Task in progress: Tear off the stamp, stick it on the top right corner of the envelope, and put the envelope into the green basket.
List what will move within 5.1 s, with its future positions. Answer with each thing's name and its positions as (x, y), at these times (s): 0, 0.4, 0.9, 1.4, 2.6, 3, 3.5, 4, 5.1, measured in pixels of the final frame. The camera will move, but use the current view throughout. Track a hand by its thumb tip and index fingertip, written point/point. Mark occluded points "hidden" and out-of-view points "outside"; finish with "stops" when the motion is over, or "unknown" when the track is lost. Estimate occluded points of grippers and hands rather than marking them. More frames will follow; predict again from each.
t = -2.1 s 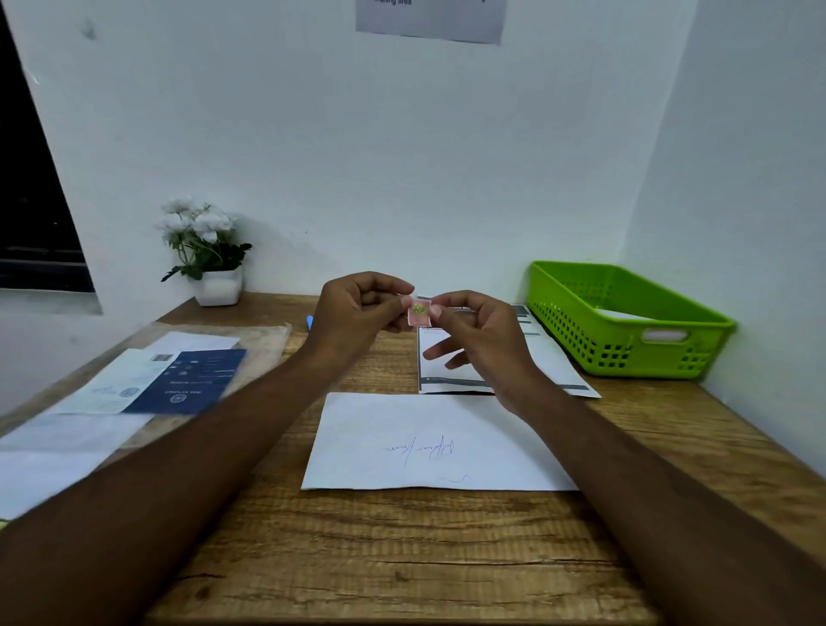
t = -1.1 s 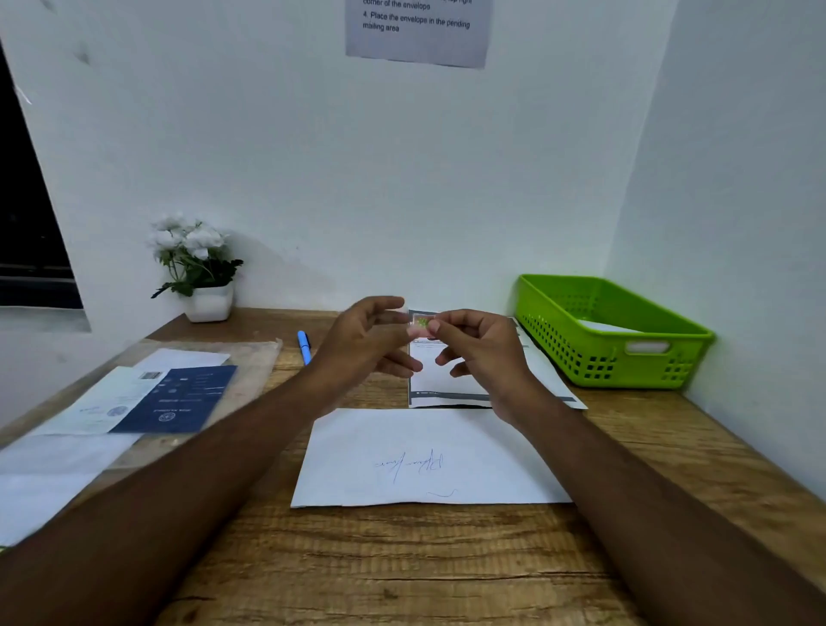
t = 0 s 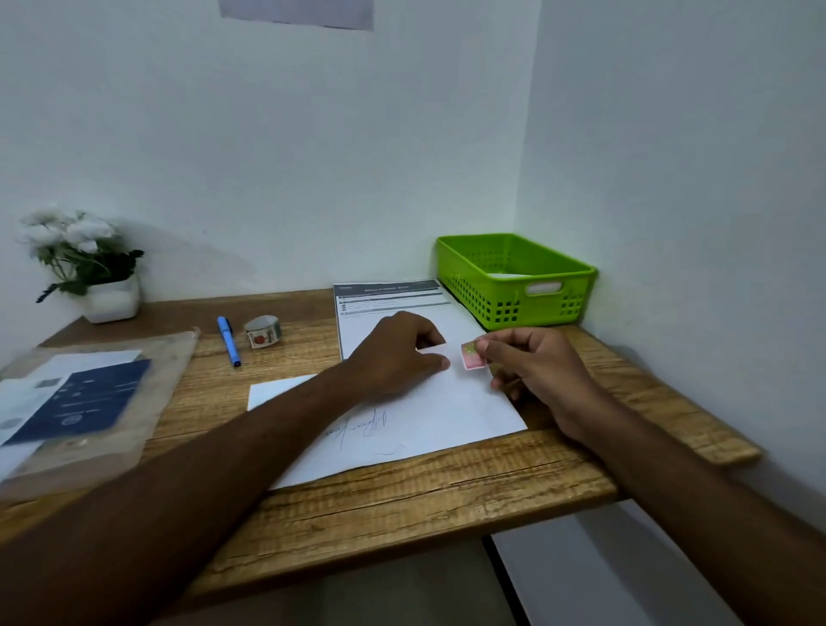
small pink stamp: (472, 355) (475, 349) (467, 351) (463, 351) (461, 352) (458, 337) (468, 348) (484, 347) (471, 299)
white envelope with handwriting: (394, 413) (379, 419) (377, 419) (374, 420) (374, 422) (375, 415) (373, 415) (393, 407) (367, 352)
left hand: (447, 363)/(443, 355) (442, 342)/(441, 348) (447, 338)/(449, 343) (449, 336)/(447, 343) (453, 334)/(451, 344) (446, 321)/(447, 333) (451, 328)/(459, 334) (421, 312)/(447, 276) (432, 441)/(444, 397)
right hand: (478, 343)/(475, 345) (480, 341)/(481, 340) (470, 341)/(470, 338) (465, 338)/(466, 339) (453, 331)/(485, 340) (458, 346)/(462, 351) (458, 364)/(451, 358) (482, 329)/(469, 346) (454, 275)/(437, 275)

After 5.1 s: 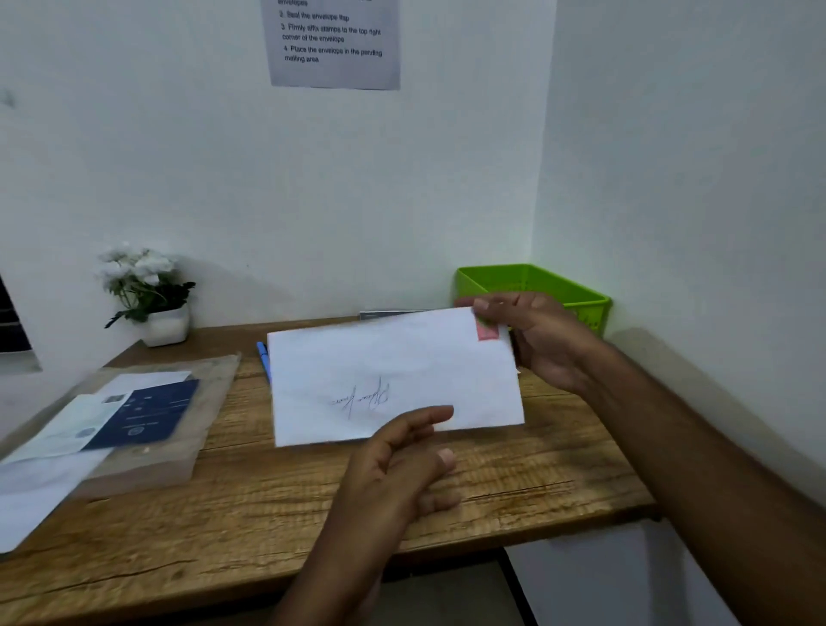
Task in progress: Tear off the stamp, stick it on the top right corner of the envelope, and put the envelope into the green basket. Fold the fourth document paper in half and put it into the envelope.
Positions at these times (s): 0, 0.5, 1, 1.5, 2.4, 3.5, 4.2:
small pink stamp: (487, 328) (571, 295) (611, 307) hidden hidden hidden hidden
white envelope with handwriting: (394, 374) (469, 282) (554, 296) (545, 300) (527, 299) stops
printed document sheet: (385, 314) (385, 314) (385, 314) (385, 314) (385, 314) (389, 394) (397, 417)
left hand: (451, 455)/(461, 416) (509, 342)/(488, 316) (578, 325)/(524, 302) (536, 302)/(522, 301) (503, 304)/(507, 297) (357, 474)/(371, 419) (337, 386)/(332, 387)
right hand: (471, 306)/(456, 306) (570, 280)/(564, 262) (622, 295)/(616, 292) (590, 305)/(591, 303) (556, 286)/(553, 296) (429, 452)/(406, 427) (430, 376)/(426, 373)

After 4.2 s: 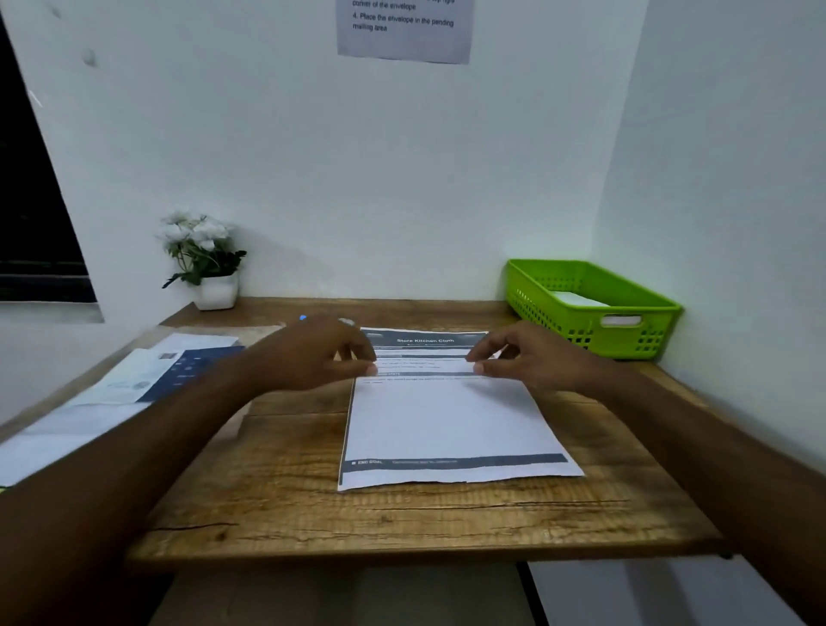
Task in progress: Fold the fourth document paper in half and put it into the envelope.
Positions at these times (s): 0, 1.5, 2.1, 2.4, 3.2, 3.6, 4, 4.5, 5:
printed document sheet: (441, 407) (438, 413) (438, 426) (439, 423) (431, 437) (434, 383) (432, 386) (429, 399) (431, 366)
left hand: (383, 368)/(376, 368) (372, 353)/(379, 298) (342, 350)/(364, 349) (379, 369)/(377, 352) (382, 379)/(379, 343) (367, 342)/(373, 319) (351, 342)/(374, 346) (386, 371)/(381, 347) (388, 364)/(382, 327)
right hand: (477, 369)/(472, 365) (470, 356)/(479, 312) (486, 359)/(470, 356) (474, 362)/(468, 352) (473, 388)/(471, 365) (471, 343)/(479, 326) (469, 372)/(474, 354) (475, 387)/(459, 356) (464, 351)/(466, 336)

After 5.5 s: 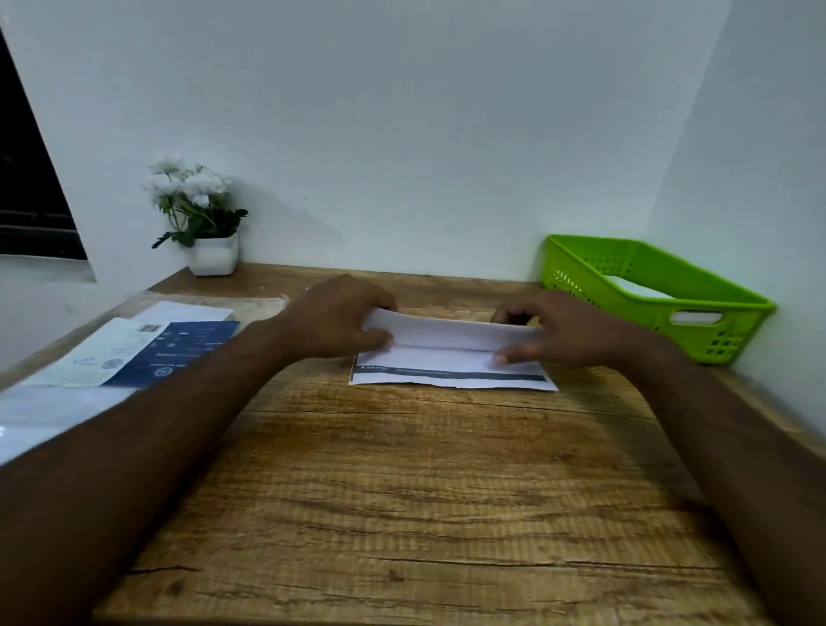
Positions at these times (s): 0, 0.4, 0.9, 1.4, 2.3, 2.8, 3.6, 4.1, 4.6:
printed document sheet: (452, 351) (450, 372) stops
roll of stamps: (342, 289) (342, 289) (342, 289) (342, 289) (363, 309) stops
white envelope with yellow flap strip: (54, 409) (54, 409) (54, 409) (54, 409) (54, 409) (54, 409) (54, 409) (54, 409) (26, 437)
left hand: (398, 336)/(394, 321) (416, 372)/(405, 347) (403, 371)/(393, 361) (348, 324)/(336, 272) (376, 322)/(370, 297) (366, 332)/(354, 279) outside outside outside
right hand: (491, 359)/(496, 341) (478, 385)/(464, 356) (469, 378)/(451, 358) (490, 359)/(475, 346) (480, 362)/(469, 348) (431, 361)/(424, 341) (137, 472)/(123, 445) (12, 471)/(26, 467) outside

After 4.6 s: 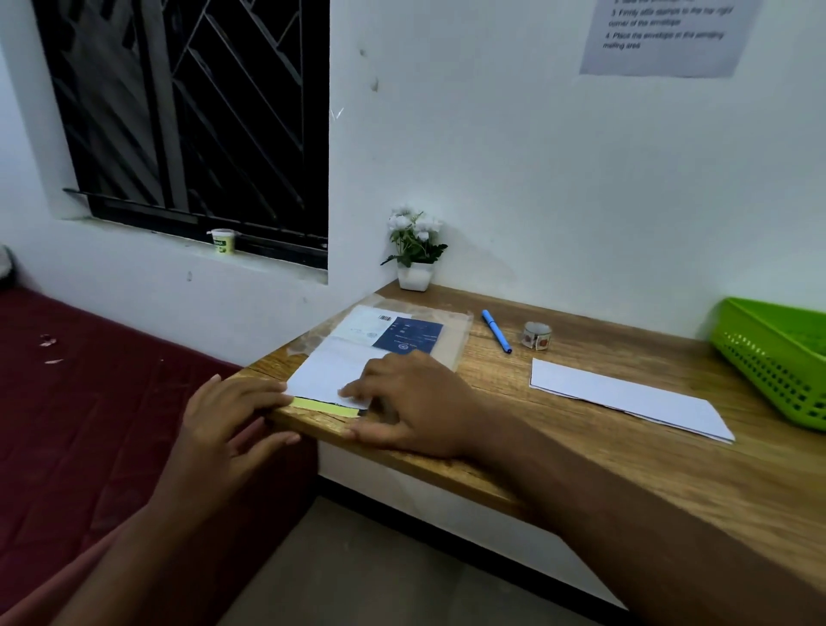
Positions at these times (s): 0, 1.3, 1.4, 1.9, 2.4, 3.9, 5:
printed document sheet: (627, 398) (627, 398) (627, 398) (627, 398) (627, 398) (627, 398) (691, 338)
white envelope with yellow flap strip: (333, 368) (597, 299) (590, 284) (546, 295) (525, 311) (547, 327) (459, 290)
left hand: (295, 433)/(288, 400) (652, 347)/(650, 229) (641, 339)/(652, 219) (614, 343)/(617, 257) (598, 360)/(600, 273) (611, 382)/(629, 282) (513, 320)/(509, 254)
right hand: (341, 428)/(337, 391) (797, 239)/(698, 254) (805, 233)/(713, 247) (679, 320)/(651, 300) (653, 341)/(622, 309) (658, 319)/(658, 332) (714, 355)/(731, 347)

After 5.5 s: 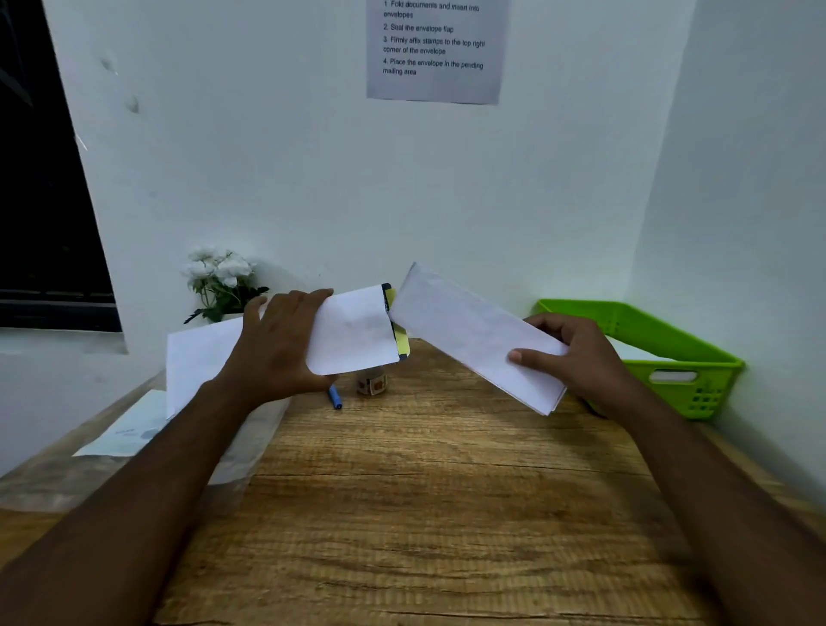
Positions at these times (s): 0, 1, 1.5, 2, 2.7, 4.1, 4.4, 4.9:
printed document sheet: (480, 336) (497, 382) (498, 393) (476, 357) hidden hidden hidden hidden
white envelope with yellow flap strip: (284, 346) (310, 358) (348, 379) (336, 369) (340, 373) (431, 379) (438, 422) (461, 471)
left hand: (339, 377)/(327, 295) (358, 406)/(372, 313) (398, 426)/(417, 338) (391, 407)/(394, 318) (402, 405)/(405, 321) (492, 304)/(479, 300) (496, 318)/(513, 292) (481, 330)/(486, 331)
right hand: (509, 354)/(513, 337) (517, 382)/(499, 347) (481, 362)/(495, 310) (489, 376)/(501, 375) (466, 369)/(462, 366) (531, 318)/(537, 296) (529, 328)/(532, 305) (498, 346)/(494, 337)

